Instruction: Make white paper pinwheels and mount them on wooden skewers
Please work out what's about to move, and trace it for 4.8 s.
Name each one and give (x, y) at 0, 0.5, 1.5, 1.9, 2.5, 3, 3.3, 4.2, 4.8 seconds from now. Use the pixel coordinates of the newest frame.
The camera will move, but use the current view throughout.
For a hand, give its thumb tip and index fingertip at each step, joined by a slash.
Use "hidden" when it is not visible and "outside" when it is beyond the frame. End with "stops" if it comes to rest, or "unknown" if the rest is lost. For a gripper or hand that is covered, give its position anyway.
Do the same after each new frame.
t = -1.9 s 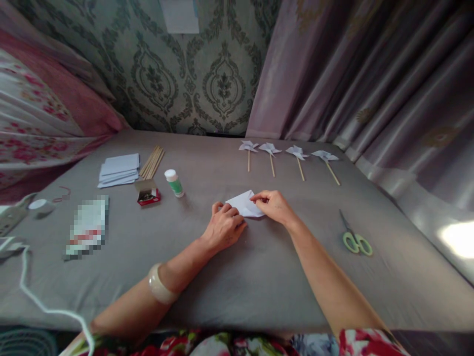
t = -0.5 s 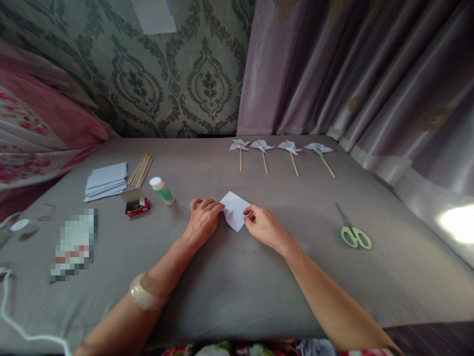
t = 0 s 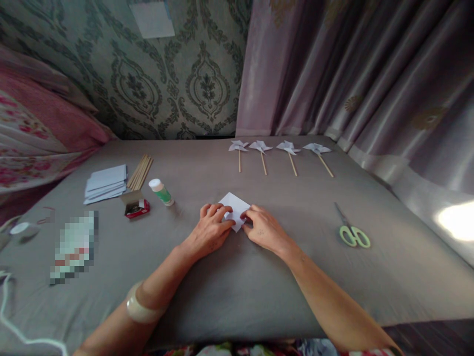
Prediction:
folded white paper: (235, 211) (233, 206) (231, 203) stops
left hand: (230, 227)/(236, 226) (226, 220)/(232, 222) (224, 216)/(229, 217) (224, 221)/(229, 218) (227, 212)/(230, 210) (231, 209)/(229, 214) (229, 211)/(230, 215) (230, 214)/(235, 212) (230, 214)/(235, 213)
right hand: (245, 224)/(240, 220) (246, 221)/(236, 216) (235, 219)/(232, 222) (236, 216)/(234, 219) (237, 210)/(235, 215) stops

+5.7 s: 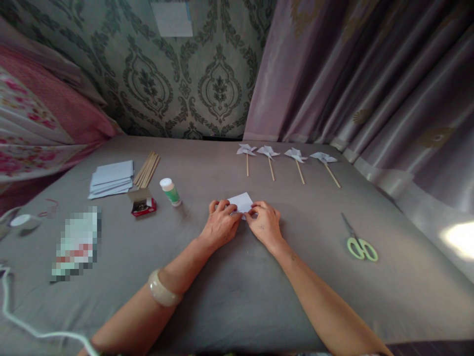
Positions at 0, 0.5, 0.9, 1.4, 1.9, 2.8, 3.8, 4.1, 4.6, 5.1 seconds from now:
left hand: (240, 218)/(244, 217) (239, 219)/(242, 219) (239, 220)/(241, 219) (239, 220)/(242, 219) (237, 216)/(238, 219) (233, 211)/(237, 213) (236, 213)/(234, 209) (231, 212)/(234, 208) (226, 204)/(231, 203) (224, 200)/(229, 198)
right hand: (247, 213)/(247, 217) (252, 213)/(245, 210) (249, 216)/(241, 212) (247, 216)/(240, 213) (244, 211)/(243, 217) (244, 209)/(243, 216) (258, 199)/(258, 203) (263, 207)/(258, 204) (256, 215)/(249, 210) (245, 225)/(241, 223)

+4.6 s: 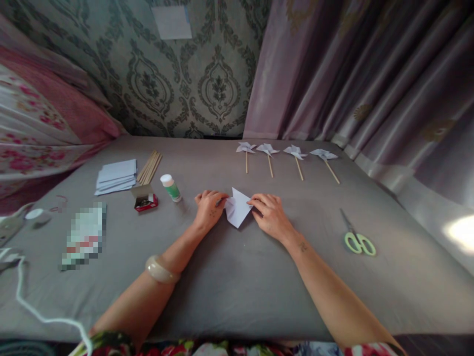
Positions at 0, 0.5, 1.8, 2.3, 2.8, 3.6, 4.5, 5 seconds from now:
left hand: (224, 199)/(229, 198) (222, 196)/(227, 194) (232, 214)/(234, 219) stops
right hand: (254, 210)/(246, 205) (241, 219)/(238, 217) (237, 222)/(237, 223) (238, 216)/(239, 220) (239, 212)/(239, 218) stops

